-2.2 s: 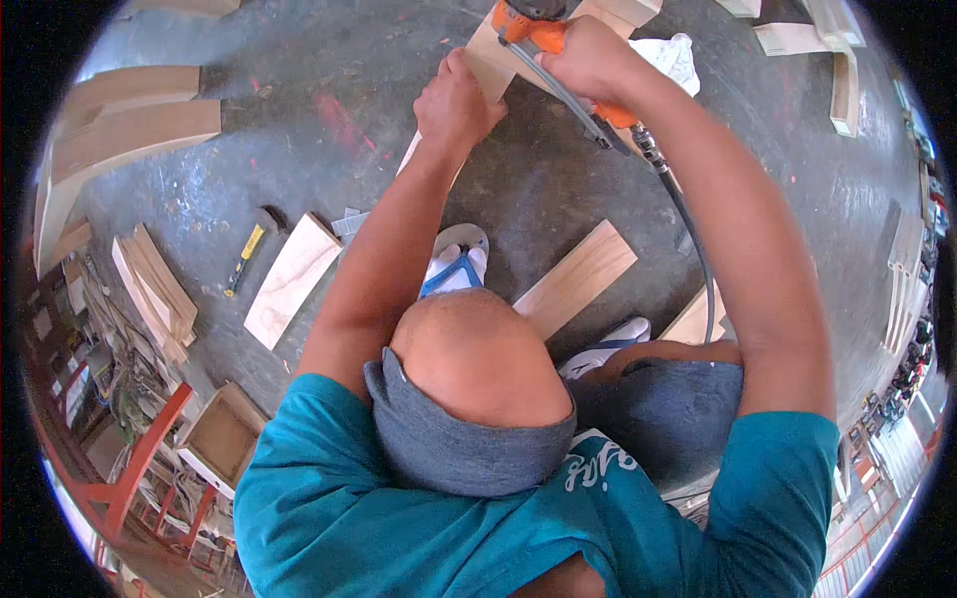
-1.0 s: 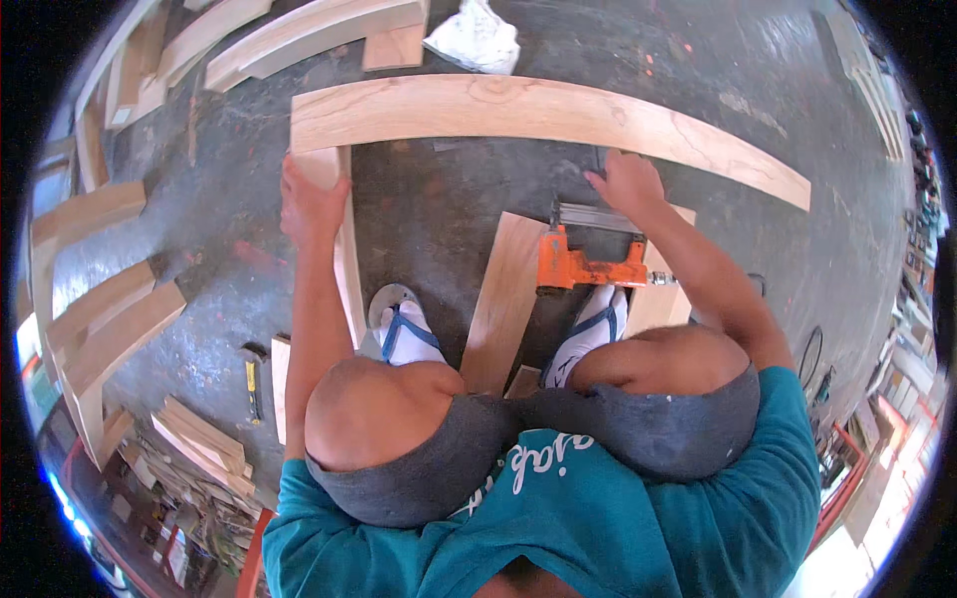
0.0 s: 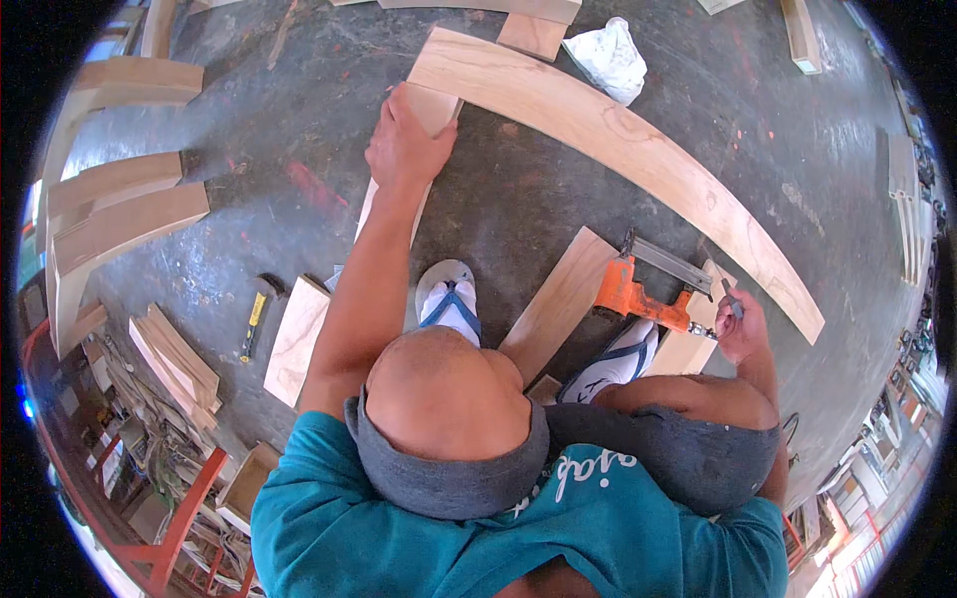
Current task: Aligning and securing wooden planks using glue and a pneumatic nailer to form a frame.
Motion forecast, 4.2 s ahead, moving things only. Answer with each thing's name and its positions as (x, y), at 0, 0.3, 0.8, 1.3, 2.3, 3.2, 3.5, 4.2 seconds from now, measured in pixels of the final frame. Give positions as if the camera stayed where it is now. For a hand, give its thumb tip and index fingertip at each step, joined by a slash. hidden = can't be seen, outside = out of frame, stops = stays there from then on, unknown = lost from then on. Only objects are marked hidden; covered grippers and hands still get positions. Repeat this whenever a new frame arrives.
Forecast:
metal try square: (733, 302) (763, 294) (755, 211) (502, 127) (469, 122) (486, 117) (486, 115) (481, 111)
long wooden plank: (640, 149) (640, 149) (640, 149) (640, 149) (631, 137) (614, 130) stops
left hand: (449, 123)/(401, 85) (436, 112)/(388, 75) (563, 191)/(573, 150) (474, 181)/(498, 176) (425, 162)/(435, 162) (423, 152)/(434, 151) stops
right hand: (733, 287)/(730, 292) (756, 279)/(751, 279) (743, 225)/(712, 199) (569, 181)/(554, 124) (557, 173)/(553, 133) (654, 189)/(663, 129) (663, 188)/(663, 130) (665, 188)/(662, 130)

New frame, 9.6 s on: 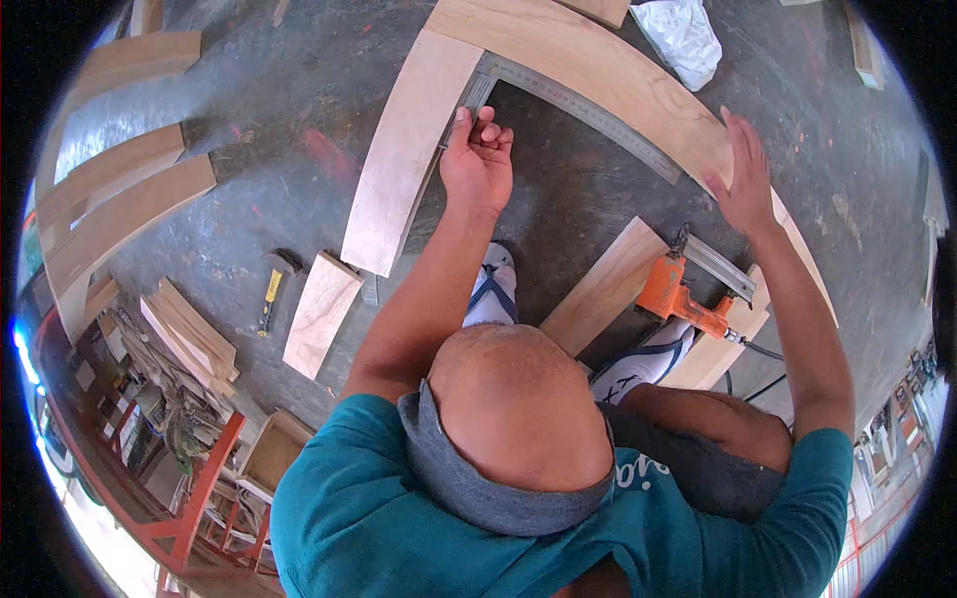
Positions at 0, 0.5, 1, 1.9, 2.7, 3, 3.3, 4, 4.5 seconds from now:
metal try square: (526, 79) (494, 71) (491, 74) (479, 84) (525, 80) stops
long wooden plank: (667, 114) (667, 86) (649, 78) (664, 89) (675, 119) (679, 125) (677, 129) (684, 140) (684, 140)
left hand: (456, 113)/(467, 116) (458, 115)/(472, 118) (461, 121)/(484, 123) (481, 122)/(479, 74) (467, 118)/(466, 65) (461, 115)/(461, 63) (458, 114)/(457, 62) (465, 114)/(465, 62) (475, 116)/(470, 66)
right hand: (699, 173)/(723, 110) (505, 91)/outside (510, 87)/outside (506, 79)/(478, 1) (668, 184)/(687, 107) (664, 183)/(681, 106) (659, 179)/(677, 105) (682, 293)/(706, 225) (685, 321)/(692, 266)

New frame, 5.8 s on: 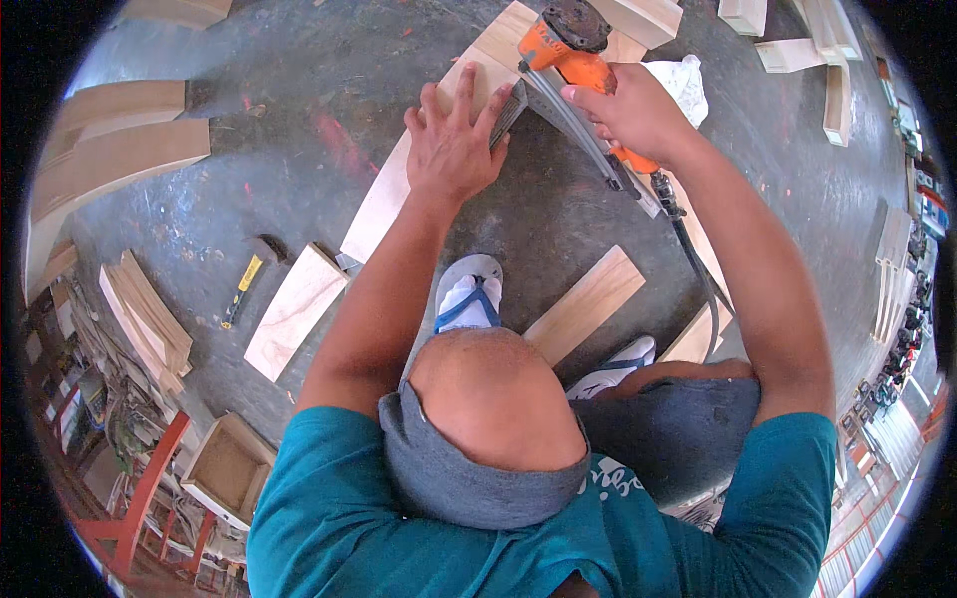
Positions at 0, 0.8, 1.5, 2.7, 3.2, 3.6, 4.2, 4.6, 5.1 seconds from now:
orange pneumatic nailer: (574, 63) (582, 46) (593, 31) (573, 27) (554, 32) (544, 37) (581, 38) (592, 28) (740, 254)
right hand: (567, 94)/(592, 111) (569, 73)/(598, 84) (578, 52)/(606, 72) (553, 30)/(576, 51) (536, 45)/(575, 68) (536, 61)/(582, 78) (568, 47)/(597, 54) (571, 40)/(591, 57) (733, 274)/(747, 260)

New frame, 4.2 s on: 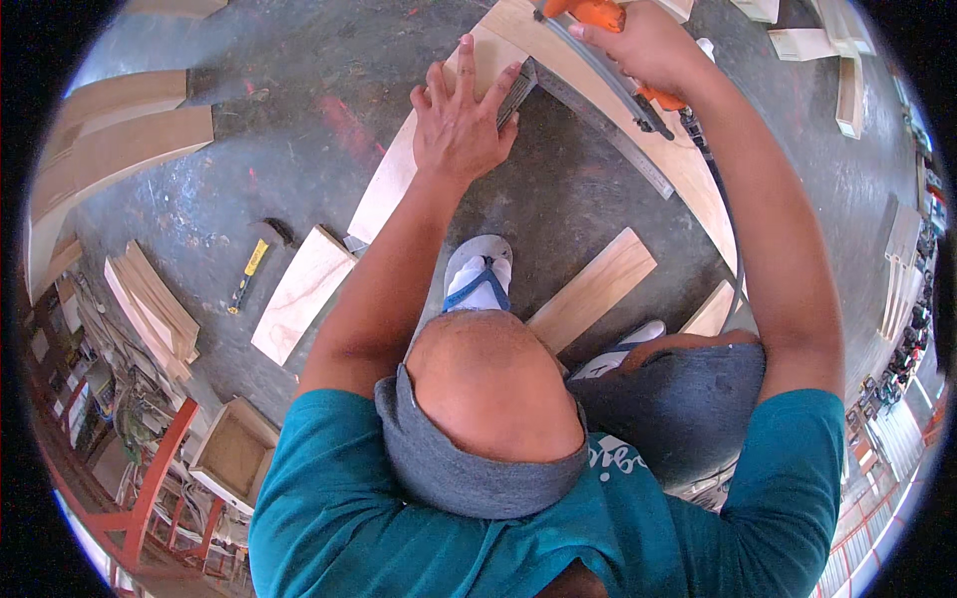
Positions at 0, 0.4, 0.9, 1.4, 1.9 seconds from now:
orange pneumatic nailer: (592, 18) (603, 9) (751, 241) (728, 371) (717, 375)
left hand: (511, 114)/(520, 66) (508, 113)/(518, 66) (500, 114)/(510, 65) (478, 111)/(478, 55) (686, 593)/(704, 578)
right hand: (579, 26)/(608, 34) (582, 20)/(602, 37) (744, 261)/(758, 248) (719, 380)/(737, 377) (745, 329)/(761, 325)

